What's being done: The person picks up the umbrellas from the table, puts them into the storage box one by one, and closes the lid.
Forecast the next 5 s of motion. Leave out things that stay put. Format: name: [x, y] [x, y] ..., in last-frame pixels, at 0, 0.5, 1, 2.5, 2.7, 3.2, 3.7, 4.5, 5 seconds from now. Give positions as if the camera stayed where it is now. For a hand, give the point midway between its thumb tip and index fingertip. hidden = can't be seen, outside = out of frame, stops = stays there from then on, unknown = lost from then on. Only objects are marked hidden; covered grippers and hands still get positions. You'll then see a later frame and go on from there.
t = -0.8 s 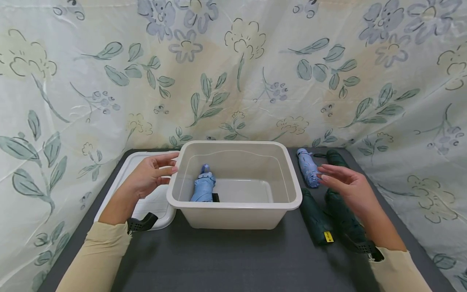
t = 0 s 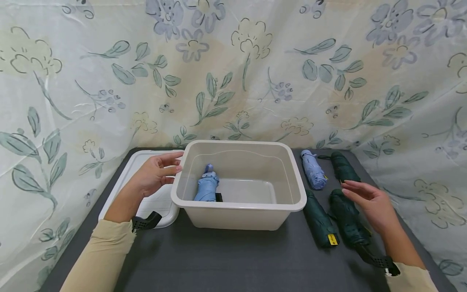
right hand: [347, 187] [354, 195] [349, 201] [342, 207] [344, 208] [342, 210] [336, 211] [340, 208] [339, 205]

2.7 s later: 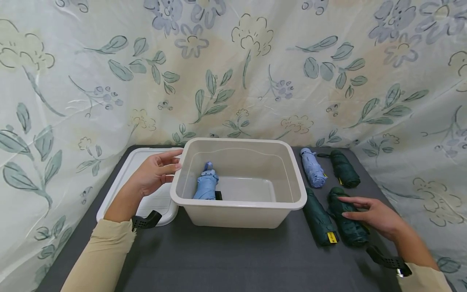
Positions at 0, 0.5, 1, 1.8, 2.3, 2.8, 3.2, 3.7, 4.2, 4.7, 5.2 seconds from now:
dark green folded umbrella: [347, 216] [347, 216] [344, 215] [346, 214] [344, 211] [344, 206] [344, 202] [343, 195] [342, 190] [335, 183] [327, 175]
right hand: [343, 207] [341, 209] [336, 210] [340, 206] [338, 203] [341, 196] [341, 191] [342, 185] [341, 178] [336, 171] [327, 162]

